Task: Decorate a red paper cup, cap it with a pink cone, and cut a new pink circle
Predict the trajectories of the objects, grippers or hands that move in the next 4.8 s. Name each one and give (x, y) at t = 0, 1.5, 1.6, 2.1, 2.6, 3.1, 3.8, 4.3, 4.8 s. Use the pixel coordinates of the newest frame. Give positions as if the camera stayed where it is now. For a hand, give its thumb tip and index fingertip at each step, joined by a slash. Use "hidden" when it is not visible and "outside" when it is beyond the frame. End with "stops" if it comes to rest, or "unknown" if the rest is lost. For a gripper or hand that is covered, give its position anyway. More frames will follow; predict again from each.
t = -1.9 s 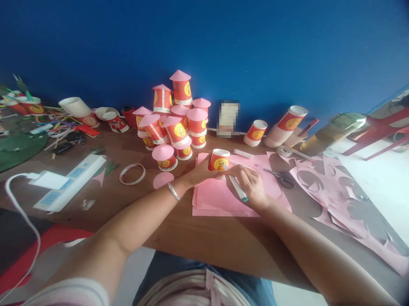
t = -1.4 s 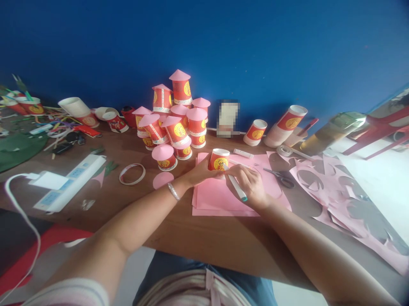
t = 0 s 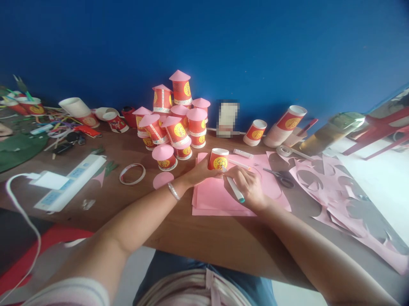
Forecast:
white marker with teal end: (235, 187) (231, 188) (232, 188) (233, 187) (240, 176) (235, 178) (233, 180) (236, 175) (233, 173)
left hand: (227, 172)/(224, 163) (233, 177)/(223, 164) (232, 177)/(224, 163) (230, 176)/(225, 163) (226, 171)/(227, 161) (220, 166)/(224, 156) (211, 150)/(218, 156) (215, 159)/(218, 160) (212, 154)/(215, 155)
right hand: (229, 175)/(226, 179) (227, 178)/(221, 179) (228, 178)/(222, 179) (229, 177)/(224, 179) (234, 170)/(228, 166) (228, 172)/(225, 169) (228, 174)/(222, 170) (225, 172)/(226, 164) (225, 169)/(226, 163)

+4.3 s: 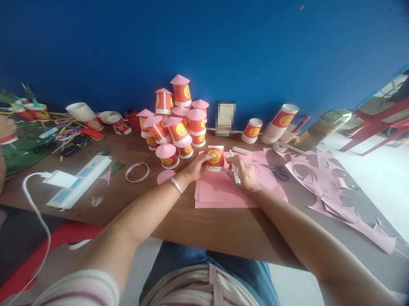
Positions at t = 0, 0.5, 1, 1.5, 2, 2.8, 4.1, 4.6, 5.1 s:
white marker with teal end: (235, 169) (232, 168) (237, 168) (239, 169) (245, 171) (237, 182) stops
right hand: (224, 167)/(225, 160) (224, 165)/(225, 158) (227, 164)/(226, 158) (232, 163)/(230, 164) (233, 164)/(234, 166) (227, 174)/(226, 178) stops

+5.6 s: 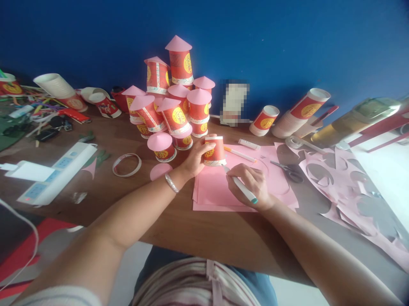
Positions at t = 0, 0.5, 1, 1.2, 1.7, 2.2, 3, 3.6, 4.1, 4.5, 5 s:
red paper cup with yellow emblem: (215, 151) (212, 152) (214, 150) (214, 151) (215, 151) (216, 152) (219, 154) (228, 171) stops
white marker with teal end: (242, 186) (240, 190) (240, 197) (238, 199) (237, 198) (237, 196) (248, 167) (270, 156) (267, 155) (253, 147) (238, 154)
left hand: (215, 144)/(217, 138) (221, 147)/(221, 143) (213, 141)/(222, 140) (213, 143)/(222, 140) (213, 144)/(218, 141) (215, 145)/(221, 141) (219, 152)/(224, 137) (224, 152)/(230, 148) (221, 161)/(231, 159) (222, 161)/(226, 158) (222, 150)/(223, 149)
right hand: (231, 176)/(228, 179) (223, 185)/(222, 185) (222, 187)/(219, 187) (221, 187)/(217, 187) (222, 184)/(218, 186) (222, 183)/(219, 185) (234, 165)/(232, 154) (252, 150)/(247, 143) (249, 149)/(244, 144) (248, 148)/(243, 144) (243, 154)/(236, 151)

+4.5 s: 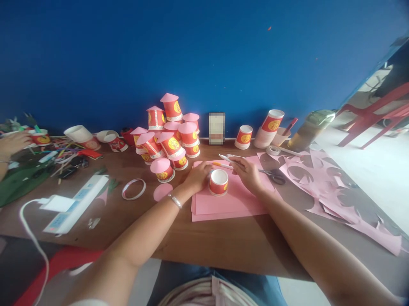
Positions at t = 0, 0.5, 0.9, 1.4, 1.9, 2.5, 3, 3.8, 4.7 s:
white marker with teal end: (229, 160) (219, 166) (218, 167) (223, 170) (225, 169) (226, 172) (226, 172) (226, 172) hidden
small white glue tube: (234, 158) (234, 158) (234, 158) (234, 158) (234, 158) (234, 158) (230, 153) (237, 155) (217, 163)
left hand: (214, 175)/(216, 172) (212, 166)/(213, 164) (211, 166)/(215, 165) (217, 169)/(220, 168) (215, 166)/(217, 162) (213, 168)/(214, 165) (210, 165)/(209, 157) (213, 169)/(217, 165) (215, 166)/(213, 162)
right hand: (231, 161)/(229, 158) (229, 167)/(224, 165) (226, 168)/(221, 168) (228, 169)/(225, 170) (228, 170)/(224, 169) (239, 162)/(235, 157) (232, 156)/(230, 153) (237, 154)/(237, 154) (222, 162)/(225, 166)

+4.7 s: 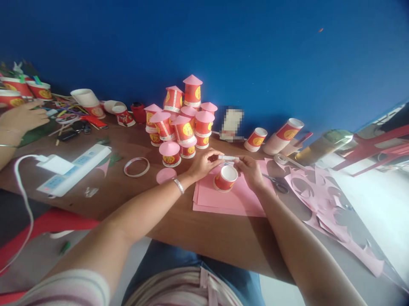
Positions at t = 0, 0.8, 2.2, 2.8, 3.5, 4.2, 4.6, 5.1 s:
red paper cup with yellow emblem: (226, 178) (226, 178) (228, 176) (223, 169) stops
small white glue tube: (229, 158) (230, 159) (250, 158) (243, 160) stops
left hand: (225, 161)/(223, 156) (226, 161)/(224, 157) (233, 189)/(234, 167) (233, 182)/(228, 164) (232, 180)/(229, 163) stops
right hand: (234, 158)/(234, 163) (237, 155)/(239, 166) (260, 146)/(251, 158) (243, 154)/(245, 158) (238, 157)/(238, 162) (235, 155)/(241, 165) stops

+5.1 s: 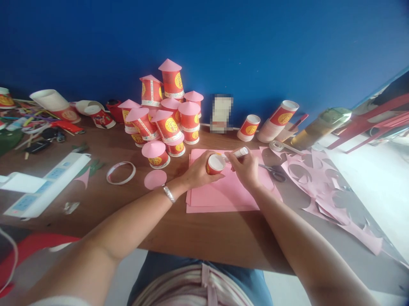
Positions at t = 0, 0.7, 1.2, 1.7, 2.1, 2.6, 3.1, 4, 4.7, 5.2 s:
small white glue tube: (238, 154) (240, 152) (241, 151) (242, 151) (245, 151) (242, 152) (246, 149) (240, 152) (244, 150) (241, 152)
right hand: (226, 151)/(234, 159) (227, 150)/(236, 160) (228, 148)/(236, 158) (229, 148)/(237, 159) (232, 146)/(241, 157) (228, 150)/(236, 158) (233, 145)/(242, 157) (227, 150)/(235, 159) (233, 145)/(236, 156) (227, 150)/(234, 159)

